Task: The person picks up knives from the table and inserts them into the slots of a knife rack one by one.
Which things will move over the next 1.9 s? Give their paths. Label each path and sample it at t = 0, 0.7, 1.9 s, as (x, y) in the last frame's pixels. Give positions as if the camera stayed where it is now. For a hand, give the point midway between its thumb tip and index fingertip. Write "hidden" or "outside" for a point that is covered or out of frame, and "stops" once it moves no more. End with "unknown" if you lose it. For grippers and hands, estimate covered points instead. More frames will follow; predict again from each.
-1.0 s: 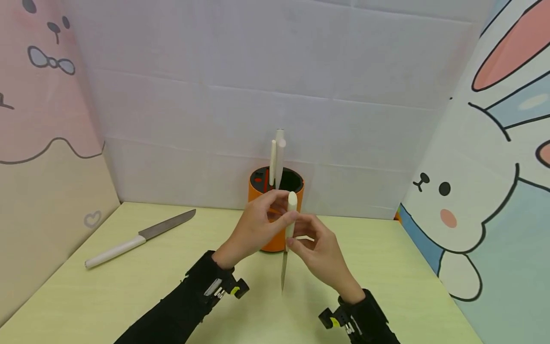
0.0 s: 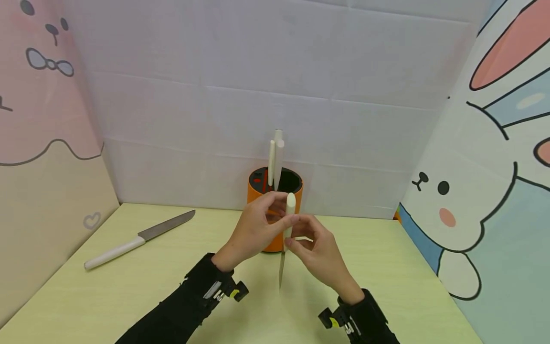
slim knife with cream handle: (287, 235) (278, 225) (272, 159)
left hand: (294, 209) (285, 195) (279, 117)
right hand: (287, 232) (293, 233) (305, 234)

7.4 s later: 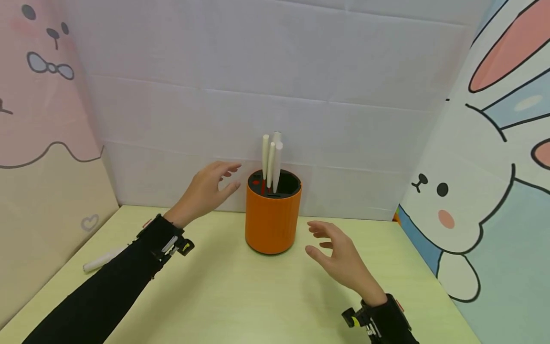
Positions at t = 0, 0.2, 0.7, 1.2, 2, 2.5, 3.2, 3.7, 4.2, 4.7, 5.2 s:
large knife with white handle: hidden (142, 238) (142, 238) (142, 238) (142, 238) (142, 238) (141, 240) (141, 241) (152, 243) (171, 255) (186, 263)
left hand: (239, 175) (234, 194) (227, 230) (226, 243) (203, 236) (159, 234) (130, 249) (132, 251) (143, 252) (159, 264) (173, 271)
right hand: (306, 236) (309, 238) (316, 246) (317, 250) (315, 251) (311, 252) stops

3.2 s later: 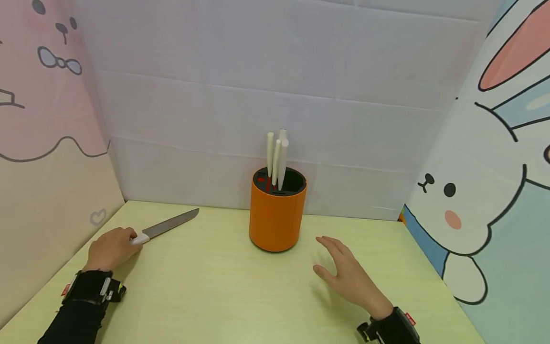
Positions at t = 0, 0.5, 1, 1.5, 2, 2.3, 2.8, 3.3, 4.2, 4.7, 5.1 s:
large knife with white handle: (147, 235) (147, 236) (158, 238) (177, 250) (191, 258) (205, 262) (230, 267) (261, 270) (295, 275) stops
left hand: (136, 243) (138, 245) (149, 247) (165, 259) (178, 266) (191, 270) (217, 274) (249, 276) (283, 280) stops

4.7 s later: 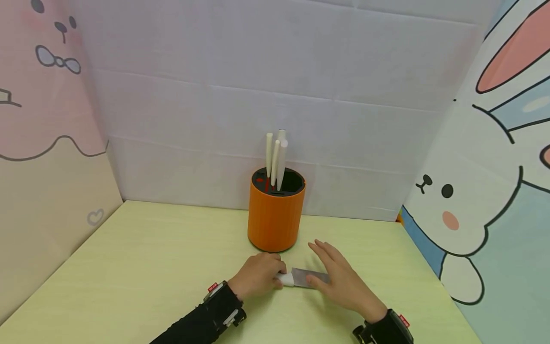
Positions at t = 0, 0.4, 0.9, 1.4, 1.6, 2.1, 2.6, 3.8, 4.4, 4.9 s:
large knife with white handle: (295, 278) (294, 278) (294, 276) (294, 276) (294, 276) (292, 279) (293, 278) (294, 262) (303, 245) (301, 236)
left hand: (283, 282) (282, 281) (276, 257) (256, 232) (251, 228) (243, 221) (244, 223) (245, 224) (249, 228) (250, 228)
right hand: (307, 261) (308, 261) (307, 262) (287, 269) (277, 272) (269, 276) (272, 277) (280, 259) (290, 241) (295, 230)

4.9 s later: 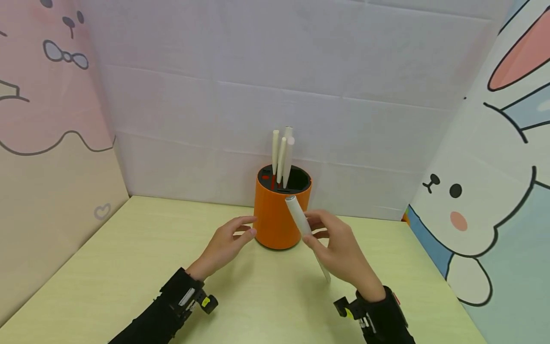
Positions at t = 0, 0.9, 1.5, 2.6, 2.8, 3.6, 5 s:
left hand: (255, 225) (256, 226) (256, 226) (271, 215) (279, 205) (308, 195) (307, 197)

